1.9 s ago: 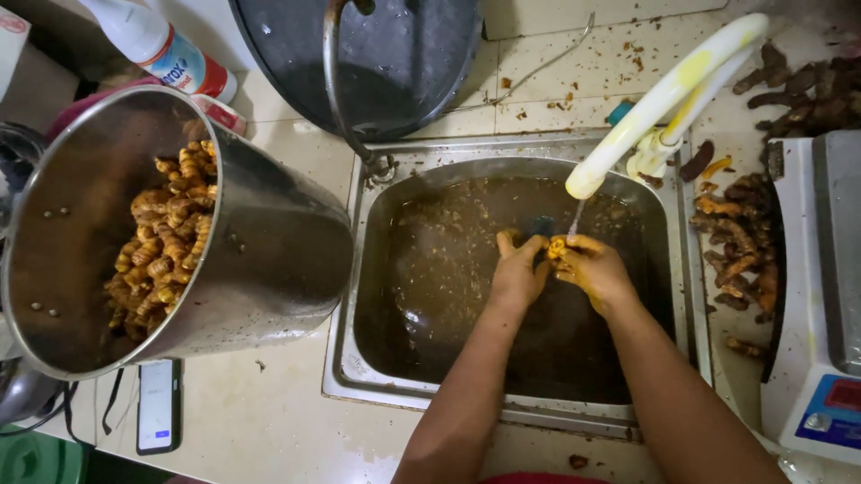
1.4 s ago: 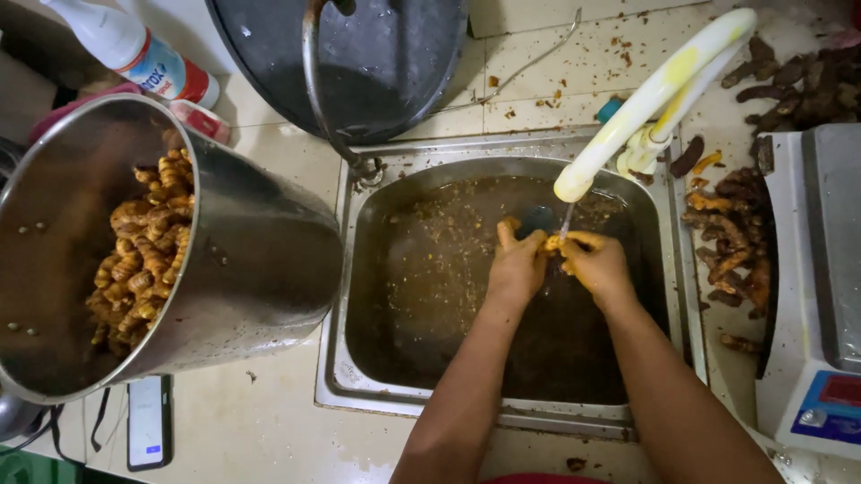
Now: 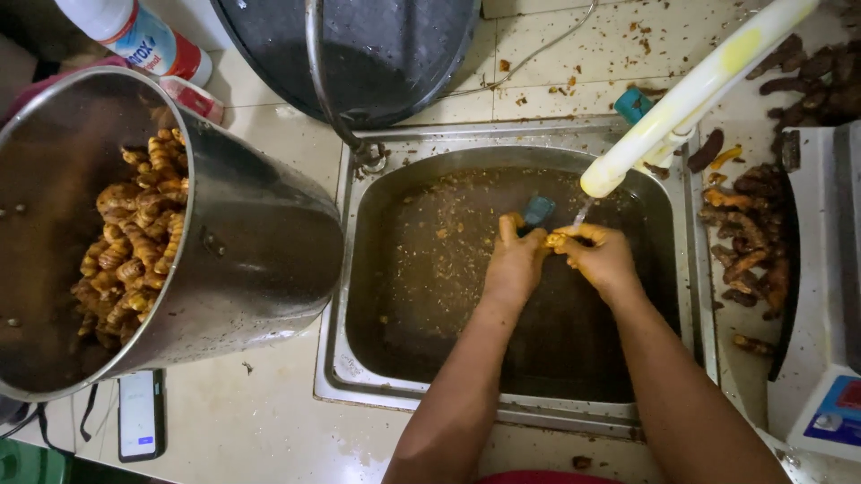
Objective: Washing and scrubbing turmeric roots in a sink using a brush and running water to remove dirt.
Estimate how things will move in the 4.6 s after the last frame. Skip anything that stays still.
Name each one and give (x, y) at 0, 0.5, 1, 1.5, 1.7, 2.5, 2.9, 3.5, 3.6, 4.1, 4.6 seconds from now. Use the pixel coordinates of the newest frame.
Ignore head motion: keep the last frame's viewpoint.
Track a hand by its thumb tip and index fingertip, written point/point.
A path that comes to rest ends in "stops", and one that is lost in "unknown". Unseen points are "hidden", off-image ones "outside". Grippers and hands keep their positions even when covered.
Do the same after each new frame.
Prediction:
teal scrub brush with yellow bristles: (535, 216) (532, 219) (537, 222) (536, 222) (536, 217) (538, 221) (542, 241) (549, 231) (548, 241) (544, 262) (542, 270)
left hand: (546, 250)/(544, 240) (545, 249)/(539, 234) (545, 253)/(545, 242) (551, 245)/(549, 234) (548, 245)/(544, 232) (554, 237)/(548, 223) (563, 241)/(561, 227) (564, 243)/(565, 228) (562, 237)/(560, 227) (560, 233)/(559, 225) (552, 226)/(557, 231)
right hand: (558, 239)/(560, 231) (569, 233)/(562, 225) (563, 241)/(562, 234) (575, 228)/(571, 224) (572, 231)/(571, 222) (591, 227)/(587, 226) (572, 231)/(568, 220) (578, 234)/(569, 221) (582, 231)/(574, 220) (566, 232)/(567, 220) (570, 230)/(565, 219)

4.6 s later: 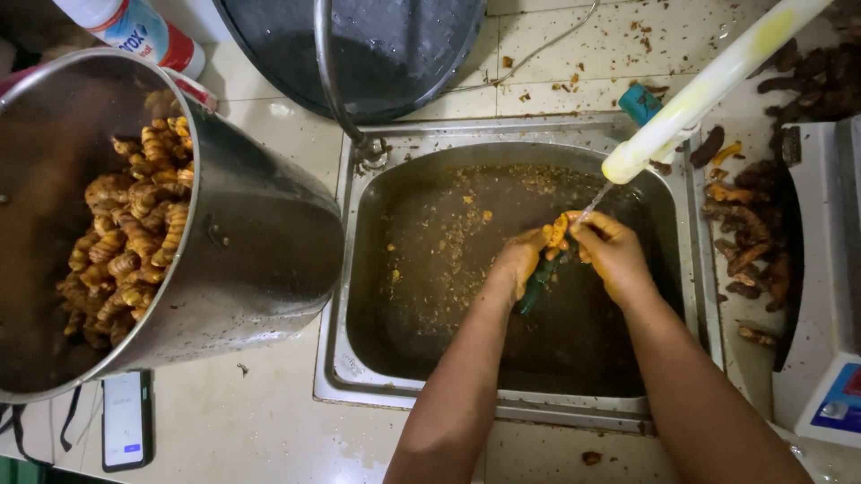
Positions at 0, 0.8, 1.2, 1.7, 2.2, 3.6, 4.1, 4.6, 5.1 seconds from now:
teal scrub brush with yellow bristles: (543, 269) (542, 262) (549, 265) (555, 269) (556, 271) (536, 208) (543, 208) (555, 215) (570, 219)
knobby orange turmeric root: (557, 233) (561, 232) (562, 230) (571, 235) (579, 221) (562, 228) (567, 233) (572, 229) (587, 232)
left hand: (554, 224)/(558, 230) (550, 233)/(552, 241) (548, 217)/(563, 237) (559, 219)/(569, 241) (577, 222)/(578, 223) (554, 233)/(557, 218) (562, 238)/(569, 224) (568, 231)/(567, 224) (590, 260)/(575, 214)
right hand: (573, 227)/(568, 216) (572, 231)/(568, 225) (580, 225)/(575, 222) (578, 229)/(574, 226) (605, 217)/(591, 220) (581, 235)/(575, 225) (583, 236)/(577, 234) (577, 227)/(578, 224) (594, 222)/(583, 214)

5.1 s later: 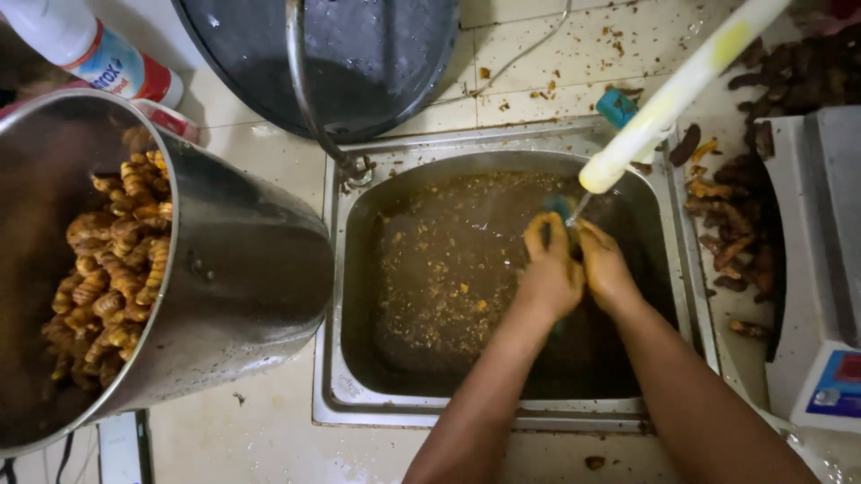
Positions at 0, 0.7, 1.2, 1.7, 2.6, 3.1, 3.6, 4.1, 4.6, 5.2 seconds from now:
teal scrub brush with yellow bristles: (554, 226) (554, 244) (554, 228) (535, 222) (546, 238) (544, 243) (543, 229) (531, 214) (556, 236) (503, 247)
knobby orange turmeric root: (573, 237) (564, 223) (559, 228) (555, 233) (566, 226) (563, 244) (566, 240) (554, 228) stops
left hand: (577, 265)/(560, 221) (549, 300)/(550, 247) (560, 286)/(556, 231) (546, 252)/(531, 218) (556, 278)/(545, 236) (557, 284)/(543, 238) (556, 255)/(540, 215) (542, 252)/(526, 205) (563, 281)/(554, 233) (506, 264)/(485, 228)
right hand: (579, 226)/(568, 219) (563, 220)/(554, 220) (571, 221)/(562, 211) (551, 237)/(546, 224) (559, 234)/(554, 217) (559, 241)/(552, 218) (551, 234)/(544, 213) (555, 237)/(548, 221) (563, 233)/(559, 209) (558, 229)/(553, 208)

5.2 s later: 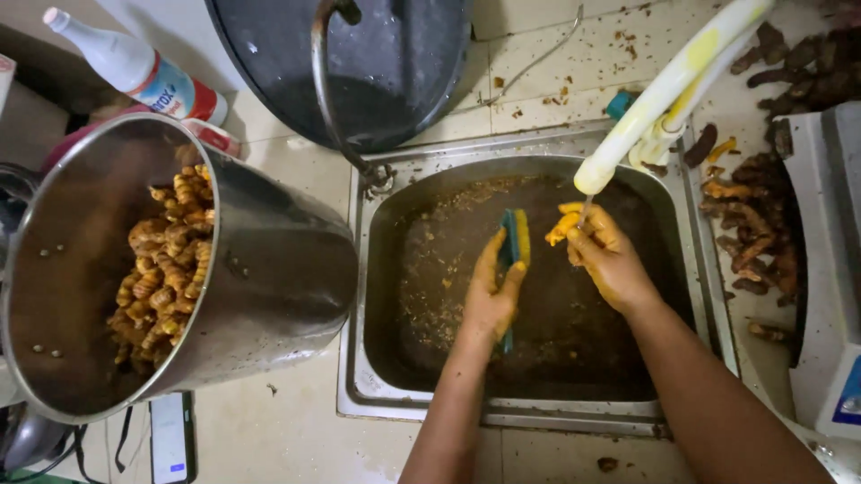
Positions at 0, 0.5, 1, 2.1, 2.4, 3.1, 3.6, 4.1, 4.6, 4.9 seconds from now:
teal scrub brush with yellow bristles: (514, 249) (545, 258) (541, 238) (553, 245) (546, 221) (550, 228) (502, 262) (515, 262) (540, 222) (541, 226)
knobby orange turmeric root: (565, 225) (570, 226) (560, 236) (577, 246) (566, 237) (572, 228) (565, 229) (565, 230) (561, 237) (567, 231)
left hand: (517, 266)/(496, 230) (548, 276)/(535, 243) (549, 265)/(536, 229) (559, 285)/(550, 240) (556, 257)/(542, 211) (558, 267)/(551, 223) (505, 281)/(487, 246) (511, 286)/(502, 251) (544, 263)/(550, 220) (544, 259)/(548, 221)
right hand: (569, 231)/(565, 210) (577, 228)/(579, 225) (559, 246)/(555, 233) (565, 249)/(565, 235) (564, 247)/(566, 236) (567, 234)/(567, 226) (570, 235)/(564, 208) (568, 236)/(559, 215) (561, 245)/(560, 226) (564, 235)/(563, 214)

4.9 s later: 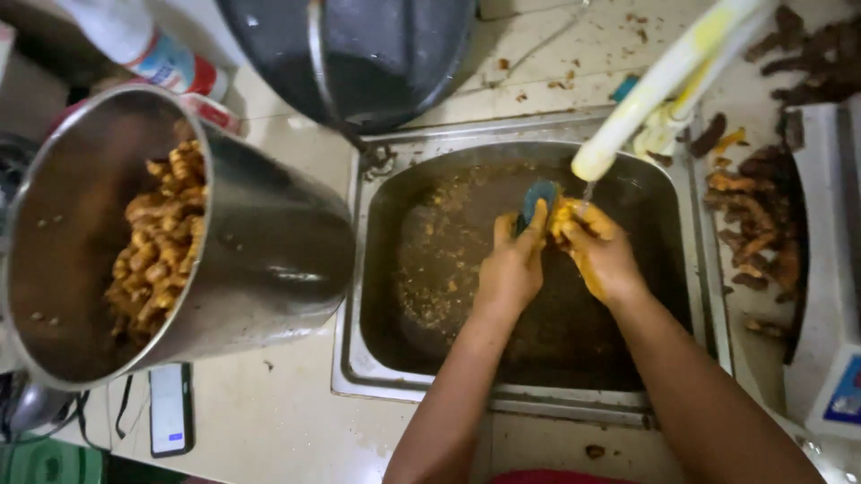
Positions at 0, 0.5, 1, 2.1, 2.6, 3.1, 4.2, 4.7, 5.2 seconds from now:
teal scrub brush with yellow bristles: (537, 212) (553, 240) (546, 233) (553, 194) (527, 200) (512, 218) (520, 219) (528, 223) (509, 216)
knobby orange turmeric root: (564, 219) (574, 209) (576, 207) (576, 217) (565, 225) (563, 227) (553, 225) (557, 229) (544, 224)
left hand: (539, 246)/(544, 207) (549, 286)/(564, 247) (545, 275)/(559, 240) (574, 217)/(556, 204) (547, 221)/(545, 219) (545, 231)/(539, 225) (555, 236)/(541, 227) (565, 241)/(551, 234) (543, 223)/(533, 220)
right hand: (560, 223)/(561, 202) (575, 217)/(571, 197) (577, 210)/(570, 194) (579, 221)/(574, 202) (573, 228)/(565, 212) (566, 226)/(569, 224) (613, 189)/(562, 192) (583, 214)/(553, 195) (577, 218)/(552, 204)

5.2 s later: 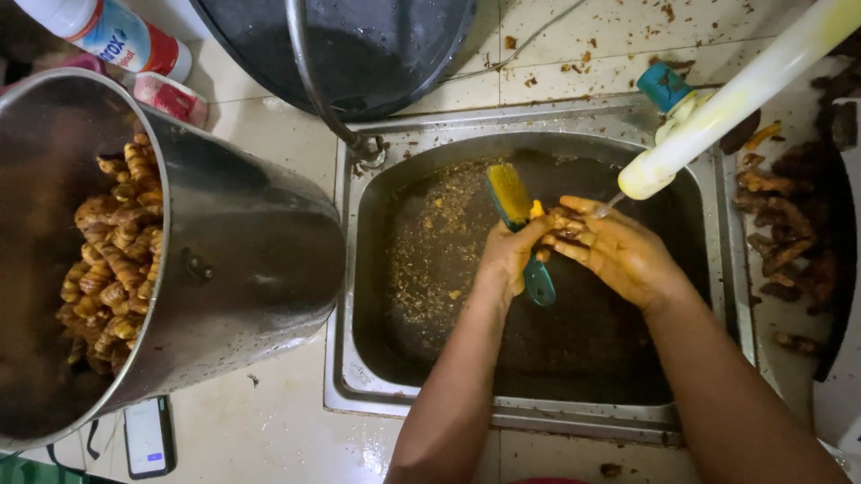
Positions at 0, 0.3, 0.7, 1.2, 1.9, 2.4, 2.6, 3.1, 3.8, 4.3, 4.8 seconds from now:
teal scrub brush with yellow bristles: (514, 211) (518, 212) (516, 215) (513, 216) (499, 219) (495, 300) (340, 343) (29, 302) (13, 323) stops
knobby orange turmeric root: (553, 222) (551, 222) (544, 223) (543, 222) (535, 233) (534, 325) (375, 362) hidden hidden hidden hidden
handful of brownish turmeric roots: hidden hidden hidden hidden hidden hidden hidden hidden hidden (564, 348) (579, 296)
left hand: (551, 220)/(539, 215) (563, 224)/(549, 217) (551, 227)/(541, 217) (549, 228)/(540, 218) (544, 235)/(529, 221) (538, 331)/(525, 303) (357, 367)/(331, 350) (88, 330)/(2, 333) (82, 329)/(16, 369) (58, 328)/(16, 366) (65, 330)/(12, 377)
right hand: (592, 218)/(562, 201) (570, 233)/(570, 204) (607, 204)/(591, 187) (588, 216)/(588, 200) (582, 234)/(624, 182) (617, 306)/(616, 281) (693, 327)/(651, 305) (641, 290)/(634, 281) (548, 308)/(553, 303) (542, 312)/(534, 350) (590, 263)/(533, 272)

